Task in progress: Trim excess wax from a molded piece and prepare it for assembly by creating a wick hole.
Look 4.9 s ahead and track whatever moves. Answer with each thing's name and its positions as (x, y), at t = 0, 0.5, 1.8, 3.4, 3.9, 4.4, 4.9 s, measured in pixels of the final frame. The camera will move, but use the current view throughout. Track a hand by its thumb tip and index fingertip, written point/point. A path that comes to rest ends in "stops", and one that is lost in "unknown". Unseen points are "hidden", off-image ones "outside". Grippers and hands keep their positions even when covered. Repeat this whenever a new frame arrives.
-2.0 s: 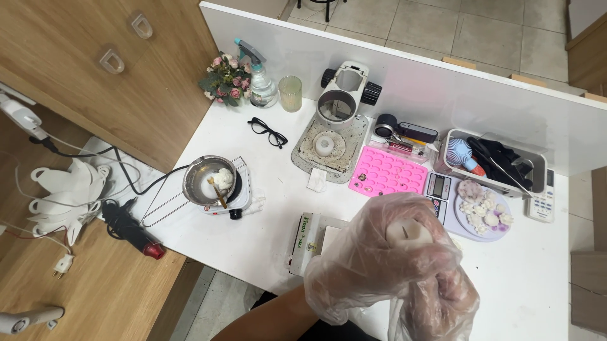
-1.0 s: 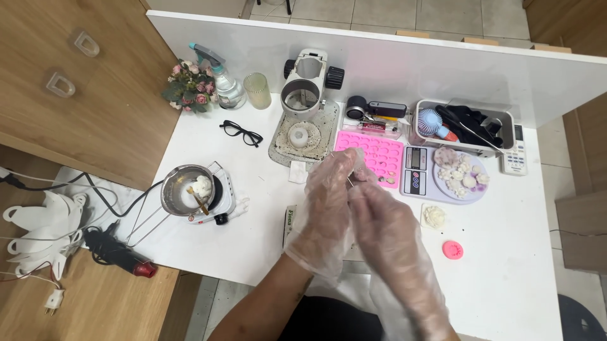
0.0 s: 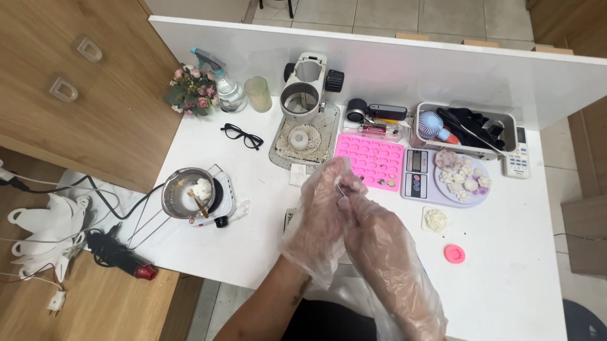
white molded wax piece: (325, 169) (304, 158) (326, 245) outside outside hidden hidden
thin metal needle: (341, 191) (359, 203) (388, 216) hidden hidden hidden hidden
left hand: (338, 161)/(345, 161) (287, 138)/(311, 146) (339, 252)/(333, 240) outside outside unknown
right hand: (344, 203)/(342, 201) (376, 227)/(375, 218) (400, 227)/(405, 218) unknown

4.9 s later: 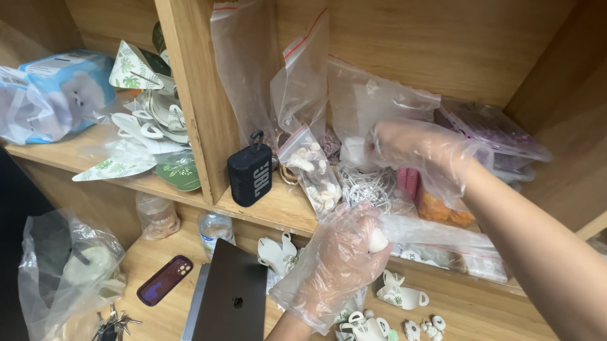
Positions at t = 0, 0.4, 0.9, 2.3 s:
white molded wax piece: (377, 241) (374, 239) (374, 240) (393, 212)
left hand: (388, 246)/(378, 217) (385, 245)/(377, 217) (383, 243)/(373, 219) (399, 218)/(393, 186)
right hand: (363, 164)/(365, 159) (396, 170)/(402, 160) (383, 153)/(388, 150) (387, 141)/(392, 148)

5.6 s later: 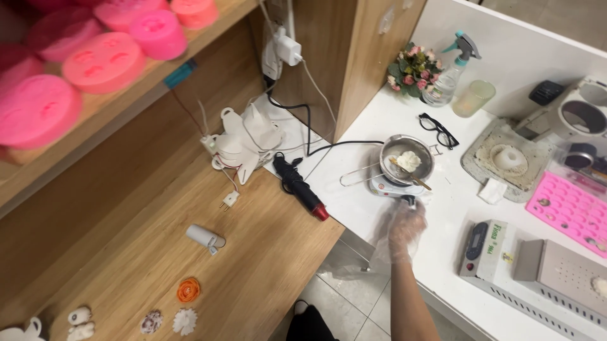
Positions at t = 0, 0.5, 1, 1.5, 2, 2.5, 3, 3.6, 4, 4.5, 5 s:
white molded wax piece: hidden hidden hidden hidden outside outside (391, 309) outside outside outside outside

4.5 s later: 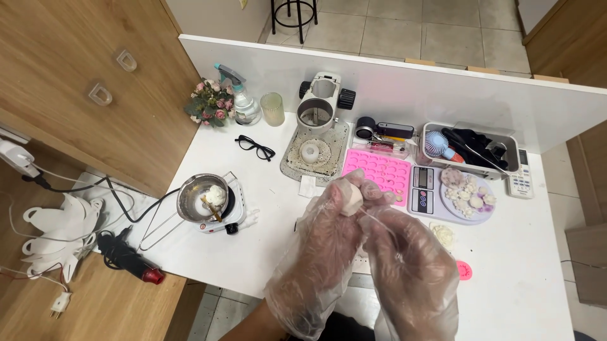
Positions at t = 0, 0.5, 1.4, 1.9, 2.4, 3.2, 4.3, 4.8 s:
white molded wax piece: (352, 198) (360, 200) (360, 208) (360, 212) (348, 210) (307, 256) hidden hidden
white candle wick: (379, 225) (346, 192) (361, 183) (369, 178) (342, 193) (309, 212) (384, 201) (378, 215)
left hand: (331, 186)/(360, 175) (351, 194)/(376, 181) (373, 214)/(382, 217) (357, 185)/(382, 208) (338, 191)/(369, 195) (314, 229)/(320, 255) (384, 217)/(379, 224) (364, 207)/(383, 189)
right hand: (367, 229)/(372, 218) (365, 218)/(367, 213) (355, 198)/(361, 198) (383, 158)/(371, 165) (342, 221)/(355, 190) (407, 239)/(407, 235) (413, 211)/(399, 192) (430, 247)/(412, 231)

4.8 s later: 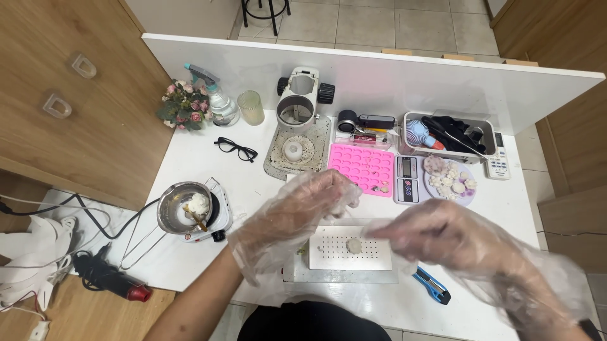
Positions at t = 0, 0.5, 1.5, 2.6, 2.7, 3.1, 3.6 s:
white molded wax piece: hidden (342, 187) (365, 166) (343, 152) (341, 171) (335, 192) (343, 188)
white candle wick: (357, 218) (351, 213) (387, 135) (360, 177) (348, 194) (360, 205) (356, 201)
left hand: (342, 210)/(361, 191) (361, 211)/(364, 189) (383, 179)/(376, 148) (348, 160)/(348, 129) (352, 171)/(361, 158) (346, 192)/(354, 175) (324, 214)/(333, 198)
right hand: (410, 248)/(391, 232) (380, 230)/(375, 233) (402, 176)/(395, 157) (382, 195)/(376, 176) (381, 210)/(369, 197) (396, 211)/(366, 202) (375, 219)/(361, 206)

